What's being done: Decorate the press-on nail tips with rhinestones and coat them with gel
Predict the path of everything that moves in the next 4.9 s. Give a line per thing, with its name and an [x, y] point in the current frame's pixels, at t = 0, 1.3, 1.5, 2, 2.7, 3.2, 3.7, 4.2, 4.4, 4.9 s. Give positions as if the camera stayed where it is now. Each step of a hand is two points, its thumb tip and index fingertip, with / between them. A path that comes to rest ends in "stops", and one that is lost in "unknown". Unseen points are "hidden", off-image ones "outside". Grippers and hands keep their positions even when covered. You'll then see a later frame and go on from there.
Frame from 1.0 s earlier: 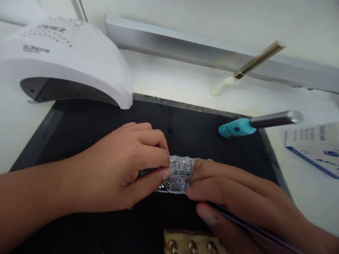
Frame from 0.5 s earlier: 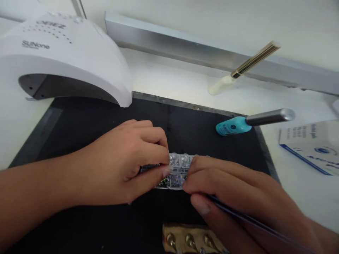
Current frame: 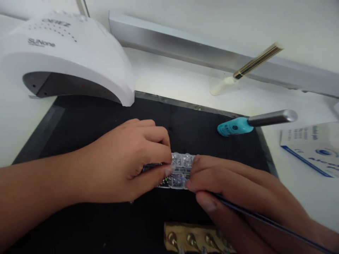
blue tweezers: [241, 210] [238, 217] [230, 218] [235, 215] [240, 210] [240, 207] [242, 213] [240, 209] stops
right hand: [198, 190]/[211, 213] [191, 188]/[201, 214] [188, 188]/[184, 209] [193, 187]/[187, 209] [193, 186]/[196, 203] [193, 184]/[195, 202] [193, 187]/[195, 204] [191, 188]/[197, 208] stops

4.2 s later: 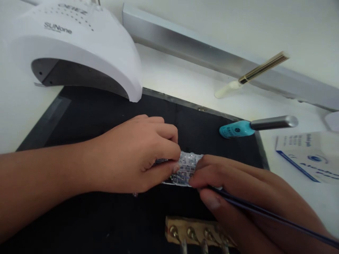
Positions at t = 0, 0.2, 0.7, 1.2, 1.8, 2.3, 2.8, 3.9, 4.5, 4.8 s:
blue tweezers: [247, 205] [247, 206] [246, 204] [246, 204] [248, 205] [267, 223] [255, 214] [253, 207] stops
right hand: [198, 185]/[204, 203] [200, 185]/[206, 205] [200, 183]/[205, 203] [200, 183]/[195, 198] [201, 185]/[194, 197] [214, 202]/[206, 205] [204, 191]/[199, 196] [203, 186]/[207, 201] [202, 192]/[203, 202] [203, 193]/[203, 204]

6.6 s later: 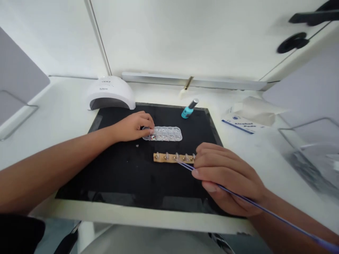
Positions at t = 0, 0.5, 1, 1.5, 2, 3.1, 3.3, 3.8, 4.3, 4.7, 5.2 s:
blue tweezers: [241, 198] [208, 198] [209, 171] [215, 169] [209, 170] [211, 171] [212, 169] [225, 146] [225, 145] [226, 145] [233, 142]
left hand: [154, 132]/[154, 134] [144, 145]/[150, 144] [149, 154]/[154, 155] [150, 159]/[156, 161] [156, 164]/[169, 162] [156, 160]/[170, 157] [155, 159]/[170, 157] [156, 159]/[169, 158] [155, 159]/[168, 158] [156, 162]/[169, 158] [145, 137]/[152, 131]
right hand: [203, 180]/[192, 177] [177, 175]/[173, 177] [185, 163]/[180, 162] [190, 160]/[186, 161] [187, 162]/[184, 164] [186, 162]/[185, 164] [187, 161]/[185, 163] [215, 143]/[207, 145] [213, 143]/[207, 141] [213, 142]/[206, 142] [209, 138]/[202, 137]

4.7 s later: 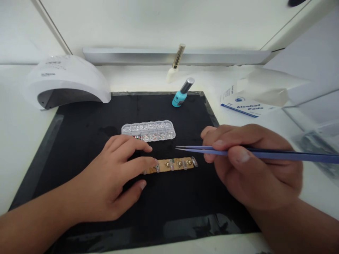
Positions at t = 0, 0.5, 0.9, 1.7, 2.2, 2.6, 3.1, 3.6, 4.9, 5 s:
blue tweezers: [260, 154] [264, 142] [245, 119] [195, 101] [174, 116] [166, 121] [166, 126] stops
left hand: [140, 175]/[158, 167] [121, 141]/[128, 131] [120, 137]/[126, 127] [133, 133]/[140, 125] [136, 125]/[141, 128] stops
right hand: [230, 146]/[217, 147] [217, 136]/[206, 134] [216, 110]/[209, 114] [163, 115]/[162, 122] [153, 127]/[148, 130] [148, 131]/[144, 132] [147, 133]/[146, 136] [148, 132]/[147, 134] [150, 129]/[147, 134] [150, 129]/[148, 134]

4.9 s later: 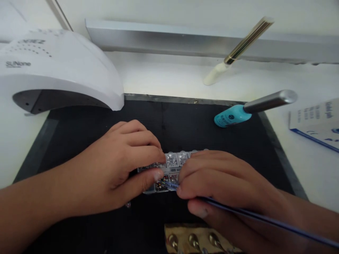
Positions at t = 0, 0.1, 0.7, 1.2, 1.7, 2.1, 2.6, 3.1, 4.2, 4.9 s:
right hand: [192, 196]/[184, 202] [193, 197]/[184, 202] [191, 203]/[187, 205] [190, 202]/[187, 204] [190, 200]/[188, 206] [187, 200]/[183, 202] [190, 203]/[186, 204] [190, 203]/[186, 203] [195, 201]/[188, 208] [191, 198]/[185, 199]

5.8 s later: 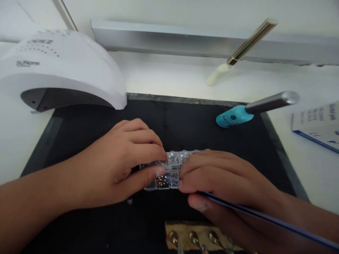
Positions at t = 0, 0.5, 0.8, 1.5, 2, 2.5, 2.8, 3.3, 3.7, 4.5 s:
right hand: [188, 199]/[183, 196] [188, 189]/[183, 192] [189, 192]/[183, 194] [194, 195]/[187, 195] [189, 194]/[185, 195] [190, 191]/[184, 195] [190, 193]/[184, 196] [192, 189]/[186, 195] [193, 194]/[186, 197] [190, 190]/[187, 195]

